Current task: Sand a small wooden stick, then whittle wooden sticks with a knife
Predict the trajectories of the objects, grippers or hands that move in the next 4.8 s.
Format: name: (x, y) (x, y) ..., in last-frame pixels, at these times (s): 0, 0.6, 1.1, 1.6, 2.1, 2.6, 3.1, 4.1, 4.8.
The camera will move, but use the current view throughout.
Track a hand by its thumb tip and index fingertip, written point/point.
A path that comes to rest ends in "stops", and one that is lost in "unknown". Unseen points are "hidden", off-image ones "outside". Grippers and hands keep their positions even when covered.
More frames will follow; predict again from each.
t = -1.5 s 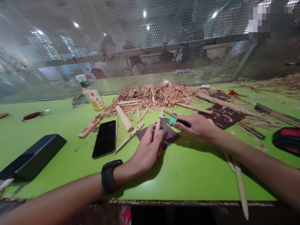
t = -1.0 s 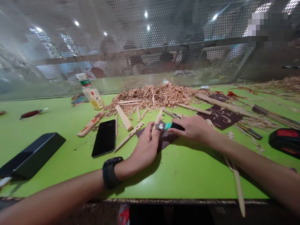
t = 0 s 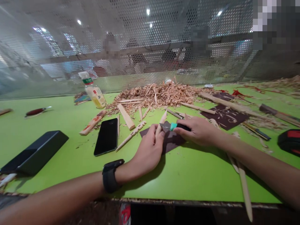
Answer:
utility knife with black and teal handle: (175, 127) (186, 107) (176, 124) (208, 95) (174, 129) (177, 129) (177, 125) (174, 130) (192, 107)
left hand: (164, 131)/(165, 133) (164, 130)/(161, 135) (165, 131)/(165, 135) (168, 134)/(165, 141) (167, 131)/(166, 135) (169, 132)/(166, 135) (169, 129)/(165, 135) (176, 137)/(171, 133) (173, 142)/(161, 142)
right hand: (173, 129)/(178, 131) (185, 110)/(187, 118) (174, 126)/(180, 129) (201, 96)/(205, 101) (171, 132)/(179, 136) (174, 131)/(181, 137) (175, 129)/(177, 125) (173, 133)/(176, 132) (190, 109)/(193, 116)

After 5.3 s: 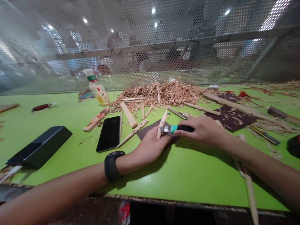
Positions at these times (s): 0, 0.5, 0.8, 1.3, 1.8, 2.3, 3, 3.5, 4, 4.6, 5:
pointed wooden stick: (161, 127) (167, 131) (162, 128) (167, 133) (164, 130) (166, 131) (165, 130) (167, 132) (164, 129) stops
utility knife with black and teal handle: (175, 129) (215, 93) (176, 129) (205, 102) (179, 128) (201, 105) (180, 129) (198, 110) (180, 129) (189, 115) (182, 127)
small dark brown sandpaper square: (160, 134) (167, 141) (163, 137) (163, 132) stops
left hand: (176, 135)/(171, 138) (180, 145)/(168, 146) (176, 137)/(171, 139) (176, 141)/(166, 144) (176, 140)/(172, 141) (177, 141)/(166, 143) (175, 138)/(171, 140) (177, 140)/(168, 143) (177, 136)/(172, 137) (177, 134)/(168, 140) (172, 128)/(168, 135)
right hand: (174, 133)/(177, 132) (212, 94)/(211, 102) (174, 132)/(178, 133) (198, 104)/(200, 109) (177, 131)/(181, 130) (195, 106)/(197, 111) (178, 133)/(182, 134) (193, 111)/(196, 114) (178, 133)/(184, 135) (188, 117)/(192, 125) (180, 130)/(186, 133)

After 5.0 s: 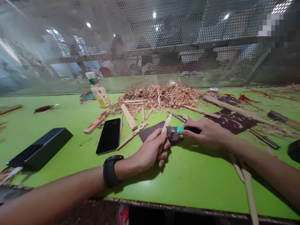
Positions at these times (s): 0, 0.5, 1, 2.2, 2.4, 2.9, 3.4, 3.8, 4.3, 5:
pointed wooden stick: (165, 130) (163, 130) (171, 131) (164, 128) (164, 127) (166, 128) (164, 128) (164, 130) (163, 128) (164, 127)
utility knife with black and teal handle: (181, 130) (181, 126) (195, 108) (179, 126) (176, 132) (188, 114) (177, 133) (178, 127) (175, 132) (190, 113)
left hand: (172, 131)/(167, 138) (165, 129)/(165, 137) (175, 134)/(169, 145) (174, 134)/(165, 142) (176, 134)/(164, 141) (177, 137)/(165, 145) (178, 137)/(168, 143) (179, 138)/(168, 145) (176, 134)/(167, 140) (177, 136)/(164, 143)
right hand: (180, 133)/(186, 136) (179, 129)/(181, 129) (191, 110)/(193, 115) (178, 129)/(179, 133) (173, 136)/(177, 139) (188, 114)/(187, 122) (176, 134)/(179, 140) (180, 127)/(181, 131) (174, 135)/(179, 139) (189, 113)/(188, 122)

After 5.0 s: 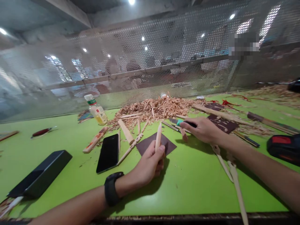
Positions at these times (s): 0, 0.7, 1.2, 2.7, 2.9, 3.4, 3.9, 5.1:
pointed wooden stick: (158, 139) (159, 141) (156, 138) (157, 140) (158, 141) (157, 140) (158, 141) (163, 144)
utility knife with black and teal handle: (181, 122) (175, 132) (170, 139) (170, 143) (170, 142) (181, 122) (170, 143) (185, 124)
small dark brown sandpaper square: (157, 146) (157, 146) (157, 146) (157, 146) (157, 146) (157, 146) (157, 146) (163, 151)
left hand: (170, 146)/(161, 154) (172, 147)/(162, 154) (169, 143)/(160, 149) (171, 147)/(162, 151) (171, 148)/(163, 151) (171, 150)/(160, 152) (169, 150)/(163, 151) (177, 152)/(165, 157)
right hand: (180, 123)/(182, 131) (175, 133)/(178, 136) (168, 141)/(175, 146) (167, 145)/(175, 149) (167, 146)/(175, 146) (179, 123)/(182, 131) (167, 146)/(174, 147) (180, 123)/(184, 130)

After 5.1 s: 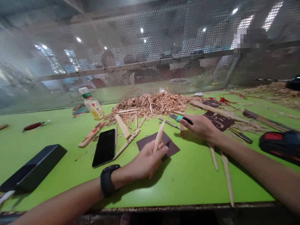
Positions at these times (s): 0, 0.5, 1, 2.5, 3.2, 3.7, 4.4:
pointed wooden stick: (158, 138) (154, 138) (152, 137) (154, 132) (153, 131) (152, 129) (155, 132)
utility knife with black and teal handle: (181, 119) (168, 132) (166, 137) (165, 130) (172, 123) (174, 122) (167, 137)
left hand: (172, 146)/(160, 151) (170, 144)/(160, 149) (169, 142)/(163, 147) (167, 139)/(157, 142) (157, 129)/(157, 141) (154, 129)/(156, 136) (165, 143)/(157, 143)
right hand: (176, 118)/(180, 125) (167, 133)/(172, 137) (164, 140)/(171, 143) (161, 133)/(167, 133) (170, 128)/(178, 123) (170, 126)/(175, 130) (165, 141)/(165, 138)

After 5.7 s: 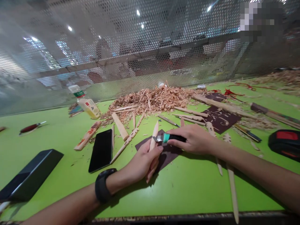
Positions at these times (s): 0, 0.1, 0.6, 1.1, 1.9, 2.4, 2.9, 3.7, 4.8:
utility knife with black and teal handle: (167, 137) (169, 132) (167, 137) (170, 134) (168, 137) (167, 141) (177, 117) (167, 141) (168, 137)
left hand: (166, 146)/(160, 150) (167, 148)/(159, 152) (164, 144)/(158, 151) (169, 149)/(159, 152) (164, 146)/(157, 148) (167, 149)/(164, 147) (170, 157)/(160, 153) (166, 149)/(161, 150) (165, 151)/(161, 148)
right hand: (167, 143)/(162, 136) (171, 133)/(168, 132) (166, 140)/(163, 139) (171, 138)/(166, 131) (167, 140)/(167, 138) (167, 145)/(163, 141) (176, 123)/(176, 125) (166, 144)/(164, 143) (167, 141)/(165, 139)

